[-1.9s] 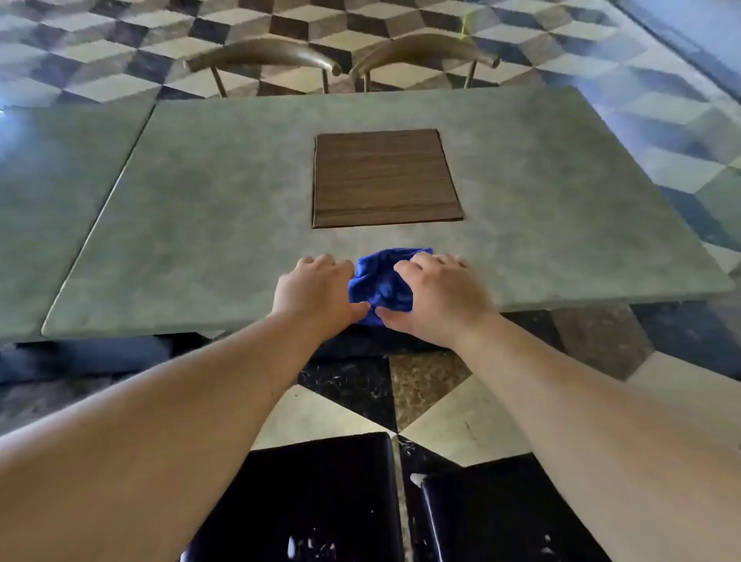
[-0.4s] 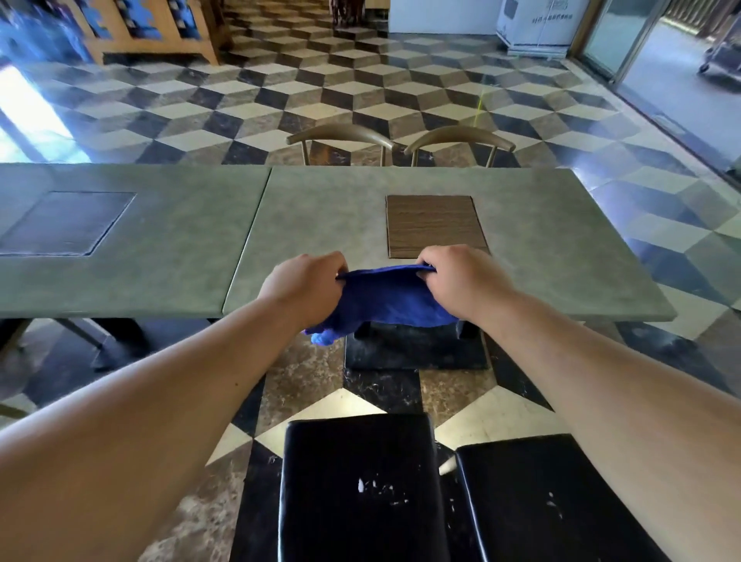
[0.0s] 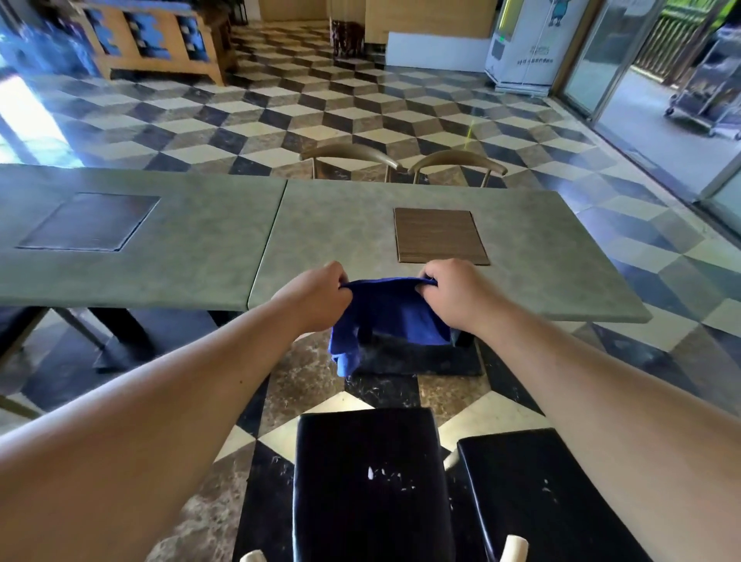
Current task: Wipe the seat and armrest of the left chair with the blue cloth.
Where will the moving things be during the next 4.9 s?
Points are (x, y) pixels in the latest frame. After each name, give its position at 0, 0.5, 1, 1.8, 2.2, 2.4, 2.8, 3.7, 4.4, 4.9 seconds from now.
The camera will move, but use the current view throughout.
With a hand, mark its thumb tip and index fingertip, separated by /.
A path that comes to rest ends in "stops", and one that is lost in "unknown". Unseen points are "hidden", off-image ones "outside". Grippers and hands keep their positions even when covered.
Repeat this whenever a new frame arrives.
blue cloth: (386, 313) (411, 327) (386, 356) (331, 422) (326, 430) (316, 428) (315, 428) (358, 427) (397, 432) (391, 436)
left hand: (338, 290)/(342, 289) (402, 319)/(427, 317) (367, 345)/(363, 344) (330, 450)/(317, 419) (341, 468)/(292, 456) (339, 468)/(291, 456) (330, 471)/(295, 457) stops
right hand: (421, 281)/(420, 294) (402, 336)/(418, 327) (411, 343)/(406, 342) (337, 432)/(335, 427) (326, 445)/(327, 423) (310, 440)/(312, 424) (312, 440)/(311, 423) (351, 440)/(355, 425) (394, 446)/(395, 432) (386, 446)/(389, 433)

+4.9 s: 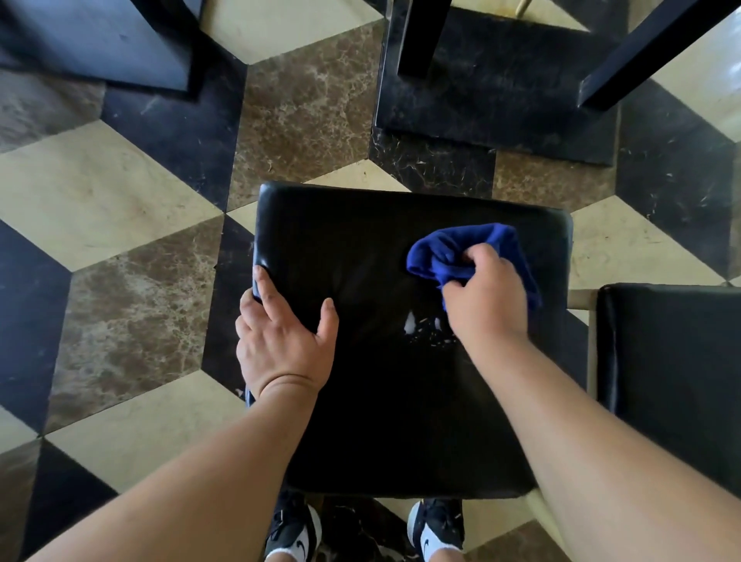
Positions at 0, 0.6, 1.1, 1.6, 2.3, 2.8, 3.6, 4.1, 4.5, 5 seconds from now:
blue cloth: (469, 258) (362, 271) (525, 272) (367, 386) (395, 281) (414, 408) (451, 425) (501, 292) (523, 307) (498, 389)
left hand: (325, 299)/(255, 274) (313, 304)/(252, 273) stops
right hand: (454, 277)/(464, 252) (351, 299)/(354, 270) (517, 299)/(529, 276) (361, 424)/(349, 399) (387, 312)/(386, 288) (433, 423)/(413, 416) (474, 454)/(454, 443) (516, 317)/(498, 304) (534, 338)/(524, 315) (513, 413)/(493, 395)

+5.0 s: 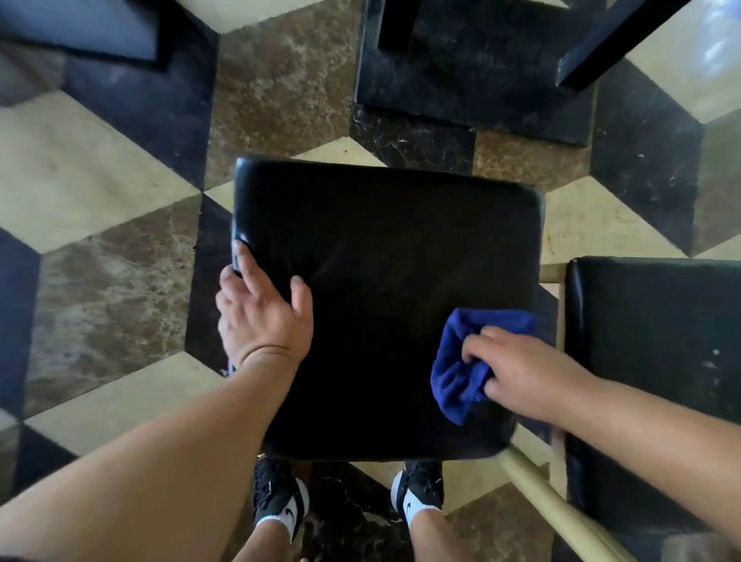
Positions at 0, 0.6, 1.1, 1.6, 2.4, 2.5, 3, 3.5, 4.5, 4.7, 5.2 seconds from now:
blue cloth: (472, 357) (271, 200) (291, 398) (418, 206) (393, 271) (411, 213) (372, 355) (352, 372) (210, 552) outside outside
left hand: (294, 278)/(231, 251) (190, 224)/(246, 243) (226, 236)/(250, 238) (280, 287)/(234, 266) (277, 288)/(233, 268) (278, 289)/(234, 268) (278, 289)/(234, 269) (284, 323)/(238, 258) (192, 503)/(214, 486) outside outside
right hand: (487, 378)/(468, 362) (262, 222)/(261, 205) (316, 430)/(303, 426) (422, 231)/(420, 203) (403, 290)/(396, 276) (422, 232)/(417, 214) (365, 397)/(357, 375) (350, 388)/(354, 402) (199, 520)/(200, 517) outside outside

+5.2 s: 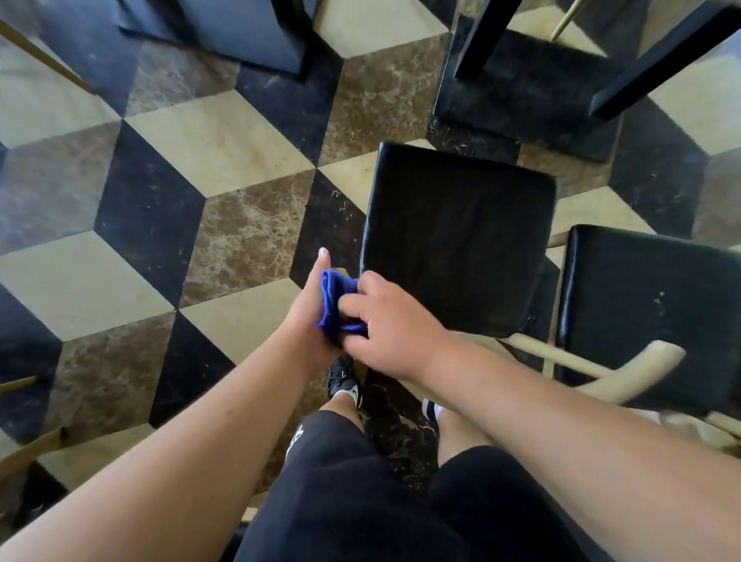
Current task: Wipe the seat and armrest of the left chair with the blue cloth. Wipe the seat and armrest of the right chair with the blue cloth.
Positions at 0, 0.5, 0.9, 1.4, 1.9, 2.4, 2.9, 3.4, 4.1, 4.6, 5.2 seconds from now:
blue cloth: (339, 306) (458, 402) (636, 378) (585, 358) (539, 351) (622, 383) (664, 337) (725, 411) outside outside outside
left hand: (327, 252)/(369, 287) (405, 316)/(396, 282) (614, 427)/(547, 410) (612, 423)/(594, 403) (610, 422)/(605, 400) (611, 417)/(605, 399) (687, 387)/(640, 384) (677, 389)/(655, 334) outside/(692, 445) (729, 452)/(688, 464) outside/(717, 410)
right hand: (340, 337)/(346, 335) (468, 432)/(481, 433) (653, 409)/(641, 395) (595, 348)/(603, 358) (536, 347)/(536, 349) (607, 362)/(622, 371) (682, 373)/(660, 360) (722, 431)/(718, 409) outside outside outside

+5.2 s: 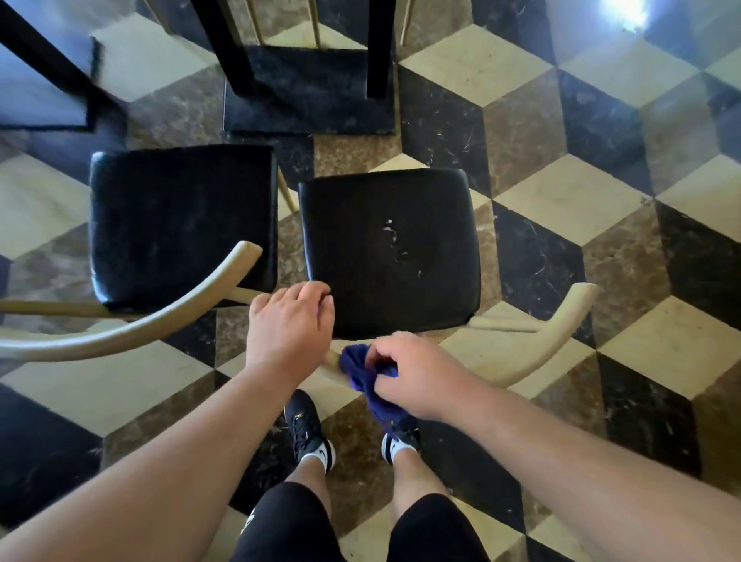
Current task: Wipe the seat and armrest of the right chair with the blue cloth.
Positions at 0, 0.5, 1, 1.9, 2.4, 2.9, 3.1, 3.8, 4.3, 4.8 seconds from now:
blue cloth: (370, 377) (319, 334) (325, 336) (516, 337) (470, 311) (473, 309) (502, 302) (444, 208) (420, 197) (327, 182)
left hand: (327, 295)/(325, 293) (288, 270)/(290, 269) (287, 279)/(290, 273) (452, 425)/(430, 395) (411, 388)/(406, 370) (421, 390)/(405, 370) (444, 389)/(404, 369) (349, 261)/(323, 229) (349, 245)/(322, 224) (349, 252)/(323, 232)
right hand: (381, 381)/(369, 373) (319, 326)/(311, 335) (320, 328)/(318, 333) (539, 320)/(534, 331) (497, 301)/(498, 303) (487, 308)/(478, 302) (510, 300)/(513, 303) (461, 196)/(466, 205) (419, 194)/(422, 187) (312, 186)/(312, 178)

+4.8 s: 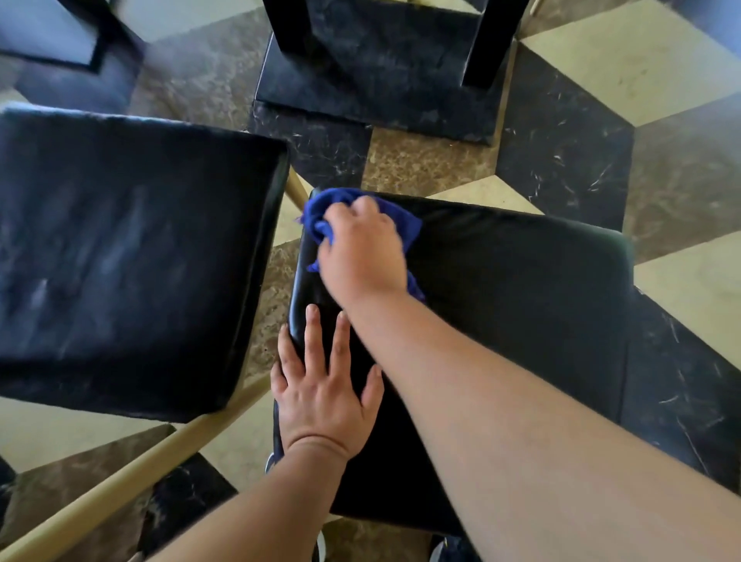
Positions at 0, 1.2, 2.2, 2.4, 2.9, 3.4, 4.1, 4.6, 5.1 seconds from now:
blue cloth: (361, 229) (347, 277) (454, 453) (464, 389) (501, 462) (566, 305) (536, 464) (465, 241) (348, 291)
left hand: (371, 372)/(335, 318) (363, 376)/(326, 326) (369, 367)/(334, 317) (370, 366)/(334, 316) (370, 366)/(334, 315) (370, 368)/(333, 318) (370, 365)/(333, 316) (372, 364)/(339, 315) (288, 258)/(328, 307)
right hand: (331, 233)/(335, 216) (330, 295)/(328, 279) (444, 499)/(442, 489) (466, 420)/(467, 416) (502, 514)/(499, 503) (584, 321)/(562, 309) (559, 498)/(548, 490) (454, 253)/(460, 229) (342, 315)/(337, 304)

